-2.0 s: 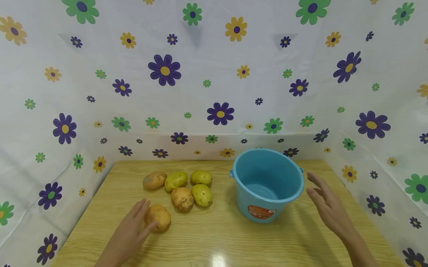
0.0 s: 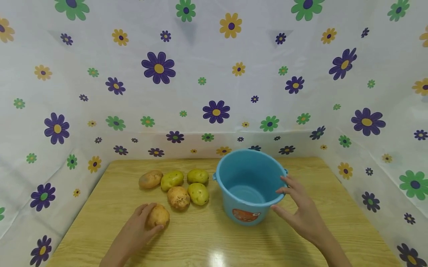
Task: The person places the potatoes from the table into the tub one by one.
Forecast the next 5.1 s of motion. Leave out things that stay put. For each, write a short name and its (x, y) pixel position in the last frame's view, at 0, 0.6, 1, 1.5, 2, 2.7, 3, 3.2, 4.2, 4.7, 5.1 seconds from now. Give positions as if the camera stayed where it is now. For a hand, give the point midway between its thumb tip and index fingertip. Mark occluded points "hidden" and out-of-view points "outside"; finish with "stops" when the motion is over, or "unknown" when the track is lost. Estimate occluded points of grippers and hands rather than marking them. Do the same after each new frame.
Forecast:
round brown potato: (158, 217) (162, 208) (168, 200) (180, 189) (200, 176) (235, 170) (244, 174) (247, 174) (242, 190) stops
left hand: (163, 211) (167, 204) (172, 196) (184, 187) (204, 174) (238, 168) (246, 171) (250, 171) (252, 171) (244, 168) (227, 166)

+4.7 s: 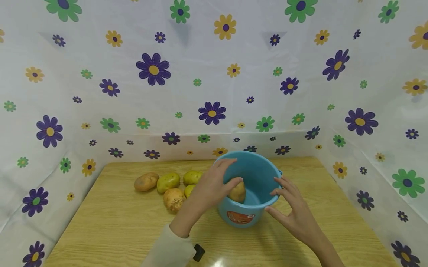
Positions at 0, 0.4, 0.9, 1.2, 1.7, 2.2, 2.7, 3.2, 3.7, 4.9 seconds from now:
rough-ended brown potato: (175, 200) (175, 200) (175, 200) (175, 200) (175, 200) (175, 200) (175, 202) (173, 204) (173, 205) (180, 184)
left hand: (240, 168) (223, 167) (198, 172) (183, 176) (171, 186) (172, 192) (174, 196) (174, 199) (173, 201) (176, 182)

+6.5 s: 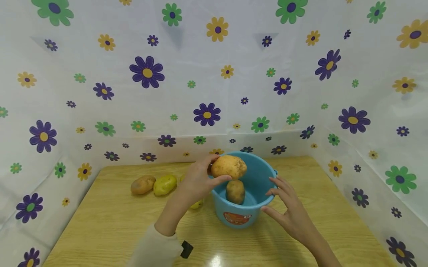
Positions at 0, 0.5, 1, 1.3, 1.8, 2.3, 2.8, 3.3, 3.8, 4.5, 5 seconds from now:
rough-ended brown potato: (229, 168) (242, 173) (246, 177) (238, 205) stops
left hand: (226, 166) (240, 170) (244, 174) (244, 173) (239, 169) (224, 164) (207, 166) (191, 170) (169, 173) (146, 177) (139, 182)

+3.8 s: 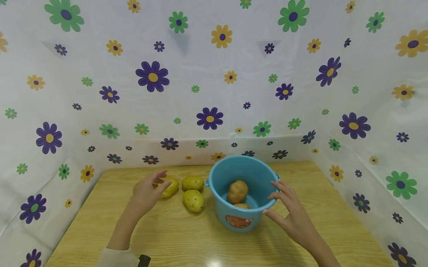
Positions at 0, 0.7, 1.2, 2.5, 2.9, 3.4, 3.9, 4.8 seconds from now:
oblong brown potato: (146, 187) (146, 187) (146, 187) (144, 188) (142, 189) (142, 186) (144, 182) (152, 176)
left hand: (172, 176) (149, 179) (142, 184) (145, 186) (143, 186) (143, 184) (145, 180) (152, 175)

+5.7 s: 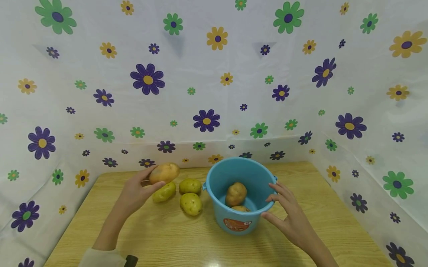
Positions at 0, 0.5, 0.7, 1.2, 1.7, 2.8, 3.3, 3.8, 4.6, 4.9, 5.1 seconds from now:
oblong brown potato: (164, 174) (176, 171) (185, 172) (211, 172) (234, 176) (252, 202) stops
left hand: (164, 173) (177, 172) (185, 171) (211, 171) (232, 174) (246, 177) (240, 173) (224, 168) (196, 171) (184, 172) (177, 171)

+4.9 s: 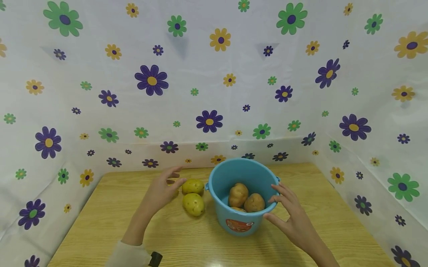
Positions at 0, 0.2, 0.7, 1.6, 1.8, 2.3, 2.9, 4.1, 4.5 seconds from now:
left hand: (187, 172) (180, 172) (167, 175) (161, 185) (162, 187) (165, 188) (165, 189) (163, 190) (160, 188)

